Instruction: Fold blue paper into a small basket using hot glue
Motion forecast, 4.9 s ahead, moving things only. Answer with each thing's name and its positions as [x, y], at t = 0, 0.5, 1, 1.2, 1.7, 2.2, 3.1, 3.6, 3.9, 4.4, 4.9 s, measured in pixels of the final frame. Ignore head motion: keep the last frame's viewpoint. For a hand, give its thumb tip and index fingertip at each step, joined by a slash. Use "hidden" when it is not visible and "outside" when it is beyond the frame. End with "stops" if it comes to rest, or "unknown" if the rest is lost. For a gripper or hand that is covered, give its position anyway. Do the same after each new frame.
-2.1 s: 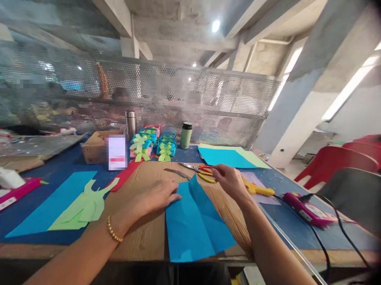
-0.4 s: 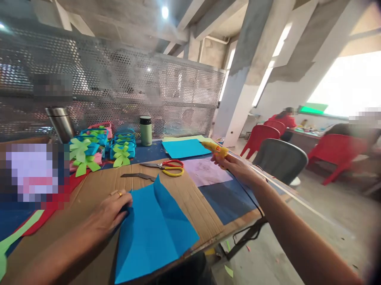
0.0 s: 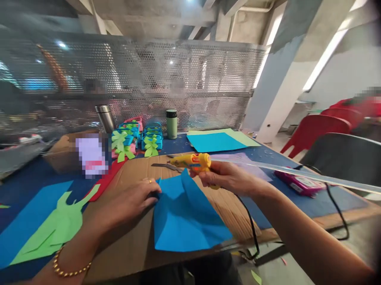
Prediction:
yellow hot glue gun: [195, 162] [186, 170] [182, 169] [181, 173] stops
left hand: [156, 199]/[158, 201] [157, 196]/[162, 198] [159, 193]/[162, 197] stops
right hand: [198, 174]/[193, 178] [189, 179]/[196, 188] [184, 179]/[189, 185] [182, 180]/[187, 186] [181, 180]/[191, 185] [179, 179]/[184, 183] [179, 177]/[186, 183] stops

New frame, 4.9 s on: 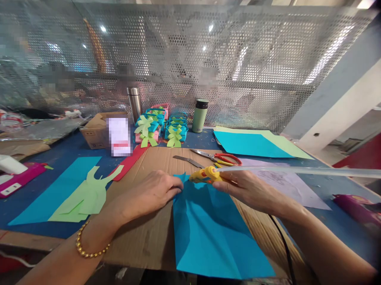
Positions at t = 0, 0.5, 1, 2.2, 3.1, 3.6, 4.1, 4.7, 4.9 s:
yellow hot glue gun: [208, 174] [208, 174] [208, 174] [231, 163] [232, 166] [211, 173] stops
left hand: [182, 190]/[184, 194] [182, 191]/[183, 196] [183, 190]/[184, 195] [187, 194]/[190, 185] [189, 193]/[189, 179] [187, 195]/[186, 181] [188, 194]/[188, 184] [188, 193]/[187, 185] [188, 194]/[186, 186]
right hand: [211, 182]/[217, 189] [212, 183]/[219, 191] [212, 183]/[221, 192] [231, 172]/[232, 185] [231, 173]/[229, 186] [213, 180]/[229, 190] stops

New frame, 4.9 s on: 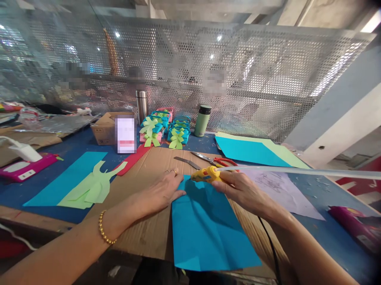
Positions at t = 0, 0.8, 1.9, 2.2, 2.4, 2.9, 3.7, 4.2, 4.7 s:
creased blue paper sheet: [206, 224] [206, 225] [203, 223] [198, 222] [197, 218] [201, 225] [203, 225] [199, 226] [196, 226]
yellow hot glue gun: [208, 173] [209, 174] [327, 181] [358, 186] [296, 185] [289, 187] [279, 190] stops
right hand: [211, 180]/[225, 191] [212, 181]/[226, 192] [329, 188]/[299, 194] [378, 192]/[329, 200] [306, 196]/[298, 188] unknown

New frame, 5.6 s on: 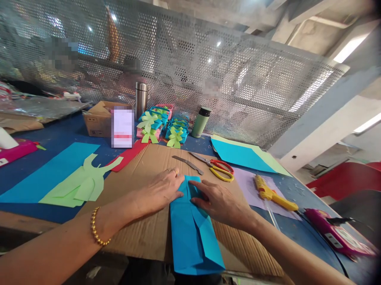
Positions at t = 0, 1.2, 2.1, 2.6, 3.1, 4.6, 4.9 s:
left hand: [182, 193]/[182, 188] [188, 188]/[190, 182] [187, 191]/[190, 189] [187, 194]/[190, 196] stops
right hand: [195, 199]/[190, 183] [196, 200]/[196, 191] [203, 191]/[195, 189] [200, 192]/[193, 188] [198, 188]/[191, 186] [203, 196]/[191, 188] unknown

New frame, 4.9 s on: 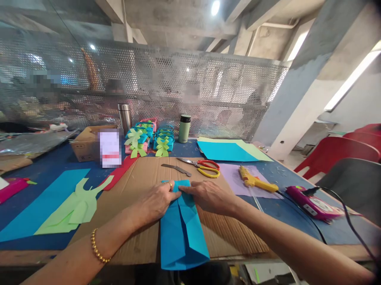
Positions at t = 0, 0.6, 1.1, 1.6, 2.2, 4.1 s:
left hand: [174, 195]/[179, 200] [174, 192]/[184, 182] [170, 182]/[177, 183] [166, 182]/[175, 183] [169, 186]/[178, 185] [187, 192]/[186, 196]

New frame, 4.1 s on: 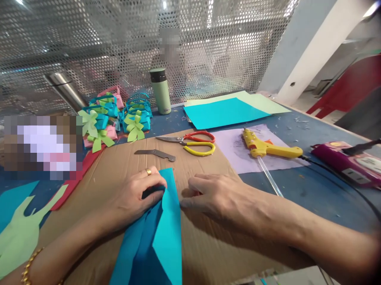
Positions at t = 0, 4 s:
creased blue paper sheet: [152, 235] [151, 212]
left hand: [165, 189]/[166, 194] [132, 210]/[149, 222]

